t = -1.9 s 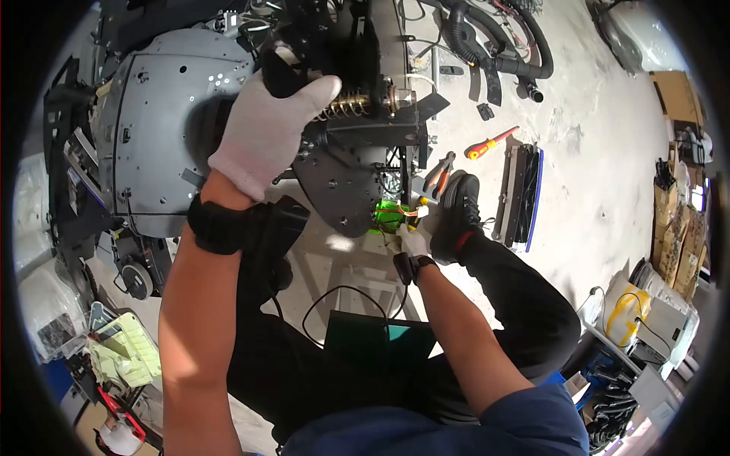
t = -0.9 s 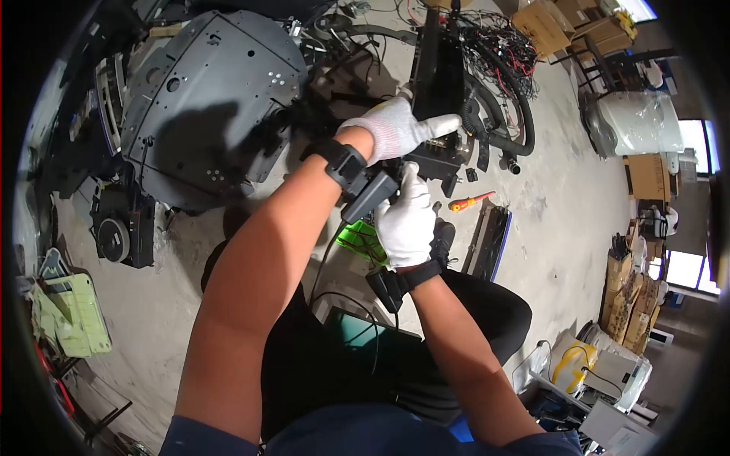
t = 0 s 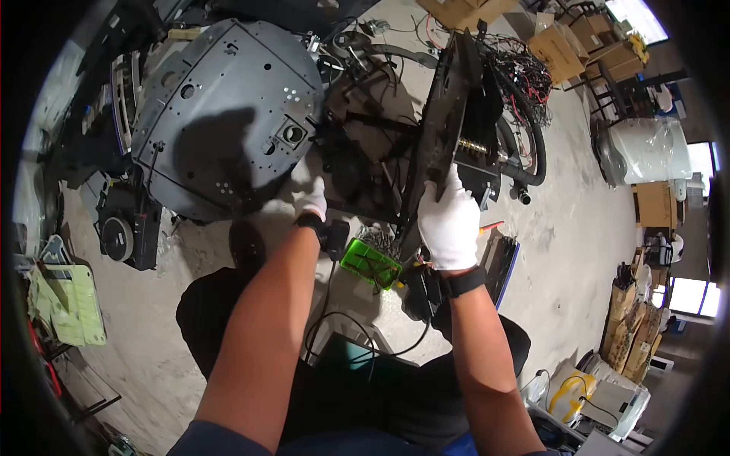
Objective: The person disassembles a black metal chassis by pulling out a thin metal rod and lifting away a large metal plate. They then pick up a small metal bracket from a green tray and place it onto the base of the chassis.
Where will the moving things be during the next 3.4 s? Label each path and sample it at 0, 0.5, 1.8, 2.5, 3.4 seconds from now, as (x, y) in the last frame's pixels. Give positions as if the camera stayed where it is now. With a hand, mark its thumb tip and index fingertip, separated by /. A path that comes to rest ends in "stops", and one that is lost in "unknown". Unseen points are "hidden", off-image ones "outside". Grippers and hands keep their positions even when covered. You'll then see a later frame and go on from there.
black metal chassis with struts: (451, 137) (460, 140) (501, 194) (470, 186) (428, 201)
left hand: (317, 174)/(300, 189) (334, 204)/(343, 209) (409, 76)/(408, 91) (402, 56)/(384, 75) (407, 115)/(391, 115)
right hand: (434, 185)/(448, 161) (453, 199)/(467, 175) (539, 228)/(538, 224) (512, 222)/(511, 214) (451, 257)/(445, 258)

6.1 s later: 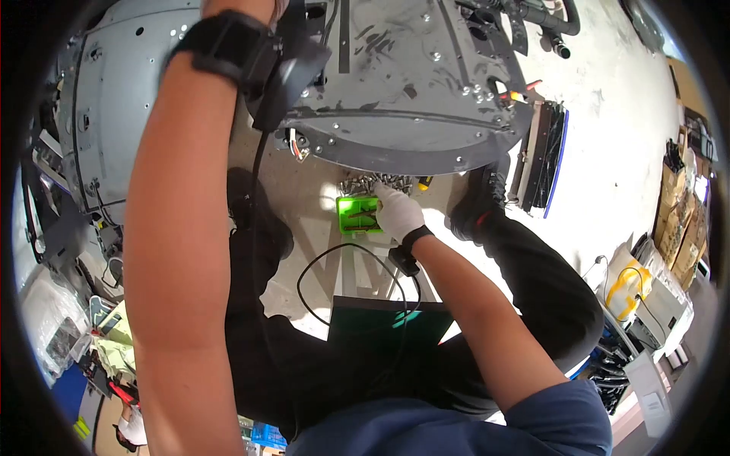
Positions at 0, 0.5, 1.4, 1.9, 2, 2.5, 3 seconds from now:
black metal chassis with struts: hidden (389, 68) (385, 50) (390, 57) (389, 55) (378, 57) (378, 57)

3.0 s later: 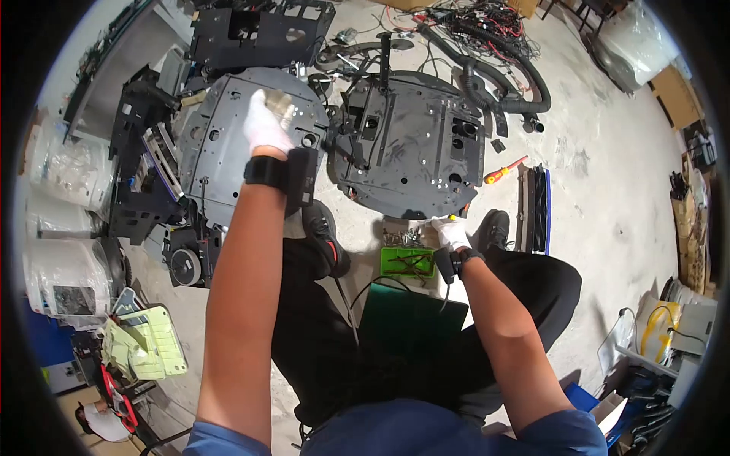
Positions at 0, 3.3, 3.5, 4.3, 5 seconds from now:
right hand: (432, 218)/(428, 223) (411, 263)/(419, 260) (413, 264)/(421, 259) (411, 261)/(423, 261) (424, 260)/(423, 260)

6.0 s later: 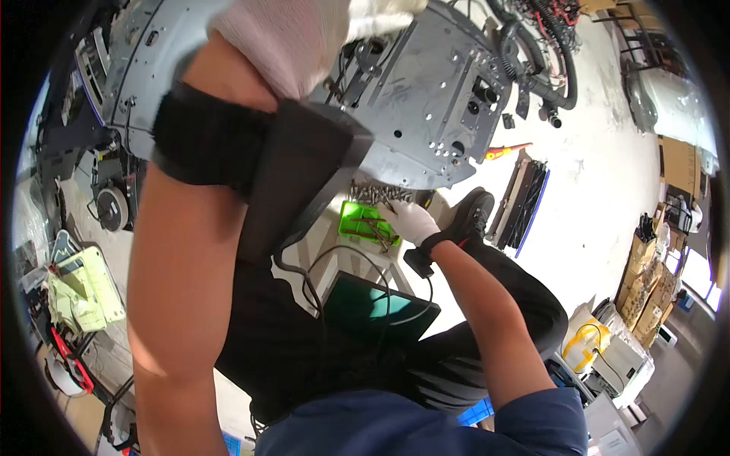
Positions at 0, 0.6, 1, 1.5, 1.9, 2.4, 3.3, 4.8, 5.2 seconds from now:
thin copper-colored hex key: hidden (462, 133) (450, 96) (362, 127) hidden hidden hidden hidden (384, 206)
left hand: outside (485, 123)/(475, 113) (436, 27)/(416, 32) outside outside outside outside outside outside
right hand: (382, 208)/(388, 211) (454, 136)/(441, 148) (463, 143)/(457, 129) (371, 120)/(374, 128) (362, 114)/(363, 125) (357, 114)/(364, 118) (358, 114)/(364, 122) (355, 105)/(354, 113) (390, 203)/(394, 210)

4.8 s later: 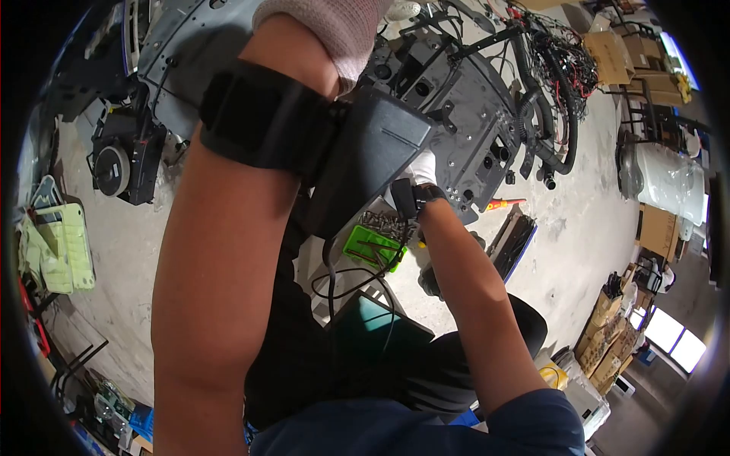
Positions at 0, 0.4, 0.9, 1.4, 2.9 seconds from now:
left hand: outside outside (531, 50)/(528, 62) (577, 112)/(570, 115) (525, 44)/(523, 54)
right hand: (398, 140)/(394, 146) (407, 235)/(407, 242) (398, 262)/(400, 265) (397, 271)/(396, 277) (383, 268)/(386, 272)

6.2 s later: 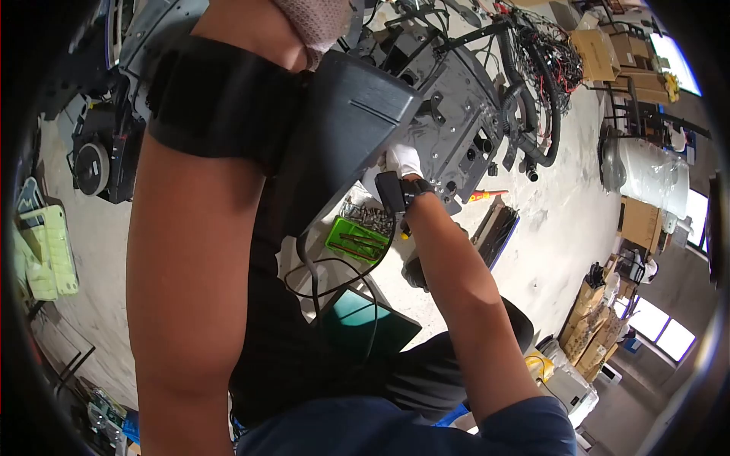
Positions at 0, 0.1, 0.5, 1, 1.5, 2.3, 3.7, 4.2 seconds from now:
long brown hex key: hidden hidden (378, 170) (498, 156) (520, 143) (378, 151) hidden hidden
right hand: (379, 151)/(378, 160) (376, 156)/(375, 161) (377, 151)/(374, 166) (553, 175)/(494, 195) (497, 199)/(472, 190) (378, 170)/(374, 175) (353, 164)/(344, 170) (352, 163)/(342, 168)

